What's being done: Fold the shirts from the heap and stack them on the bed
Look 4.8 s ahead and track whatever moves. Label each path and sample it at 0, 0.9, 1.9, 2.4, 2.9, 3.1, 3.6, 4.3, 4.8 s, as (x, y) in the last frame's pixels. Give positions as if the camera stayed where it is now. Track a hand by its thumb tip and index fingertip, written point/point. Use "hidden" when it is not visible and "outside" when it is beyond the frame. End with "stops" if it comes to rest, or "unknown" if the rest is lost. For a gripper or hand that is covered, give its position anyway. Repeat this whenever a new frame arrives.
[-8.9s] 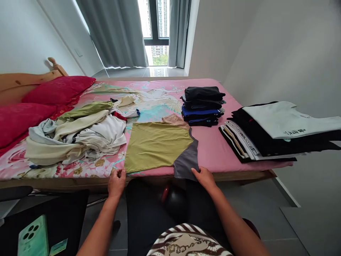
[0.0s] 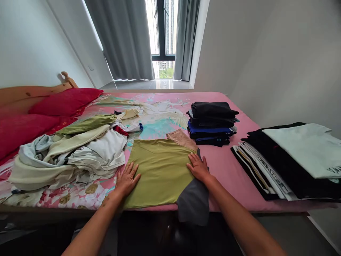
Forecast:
olive green T-shirt with gray and tan sleeves: (164, 173) (165, 174) (163, 160) (163, 163) (164, 168) (164, 170) (164, 170) (164, 170) (166, 173)
left hand: (140, 174)/(138, 165) (117, 209)/(122, 205) (128, 174)/(123, 179) (127, 178)/(123, 181) unknown
right hand: (188, 163)/(188, 156) (214, 211)/(201, 203) (204, 172)/(206, 175) (206, 175)/(207, 173) (211, 187)/(210, 186) (202, 184)/(199, 181) (182, 181)/(183, 170) (176, 156)/(173, 154) (182, 143)/(183, 138)

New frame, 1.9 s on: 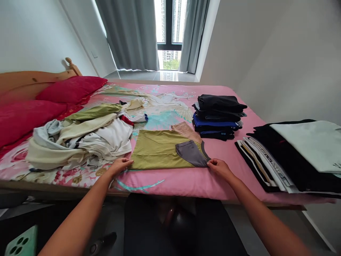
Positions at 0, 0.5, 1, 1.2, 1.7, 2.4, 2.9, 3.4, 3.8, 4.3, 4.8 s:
olive green T-shirt with gray and tan sleeves: (168, 149) (168, 152) (168, 157) (169, 158) (169, 158) (169, 158) (169, 162) (170, 164) (168, 162) (166, 166) (165, 163)
right hand: (207, 162)/(209, 165) (209, 165)/(210, 164) (213, 176)/(212, 175) (206, 172)/(202, 170) (185, 170)/(187, 160) (181, 146)/(178, 144) (187, 135)/(187, 130) (186, 132)/(185, 131) (196, 141)/(197, 141) (199, 165)/(195, 161) (201, 164)/(197, 160)

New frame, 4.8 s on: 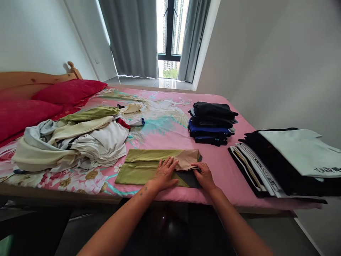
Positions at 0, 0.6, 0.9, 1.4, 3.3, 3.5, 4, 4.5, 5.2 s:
olive green T-shirt with gray and tan sleeves: (159, 167) (163, 165) (163, 165) (161, 167) hidden (165, 169) (175, 166) (184, 165) (186, 165)
left hand: (176, 179)/(178, 161) (183, 152)/(186, 153) (189, 170)/(191, 163) (180, 166)/(178, 156) unknown
right hand: (195, 169)/(191, 165) (185, 165)/(183, 157) (194, 159)/(191, 152) (181, 159)/(182, 151) (216, 176)/(215, 172) (220, 176)/(219, 173) (222, 174)/(221, 171) (225, 174)/(222, 171) (227, 174)/(223, 171)

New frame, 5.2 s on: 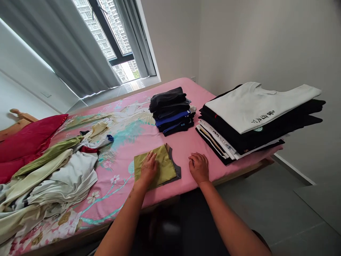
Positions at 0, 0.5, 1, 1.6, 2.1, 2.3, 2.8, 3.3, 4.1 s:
olive green T-shirt with gray and tan sleeves: (157, 167) (157, 169) (157, 169) (157, 169) (157, 172) (159, 173) (158, 174) (119, 144) (144, 183)
left hand: (157, 161)/(158, 155) (172, 165)/(166, 152) (154, 161)/(149, 153) (140, 189)/(131, 182) (139, 196)/(131, 189) (139, 197)/(131, 189) (139, 197)/(134, 194) (93, 160)/(94, 157) (126, 219)/(132, 211)
right hand: (192, 160)/(189, 159) (191, 161)/(188, 160) (191, 162)/(188, 161) (189, 163)/(188, 160) (134, 177)/(134, 178) (138, 168)/(133, 164) (137, 164)/(133, 165) (133, 127)/(132, 126) (175, 189)/(170, 189)

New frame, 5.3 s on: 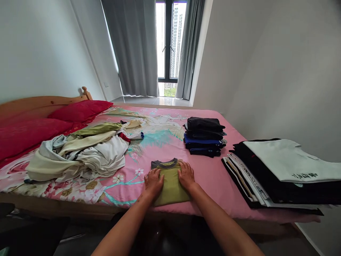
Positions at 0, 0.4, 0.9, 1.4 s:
left hand: (162, 175)/(160, 170) (159, 172)/(154, 164) (168, 185)/(168, 175) (151, 218)/(149, 206)
right hand: (180, 170)/(180, 163) (179, 170)/(183, 162) (179, 182)/(179, 172) (195, 200)/(197, 193)

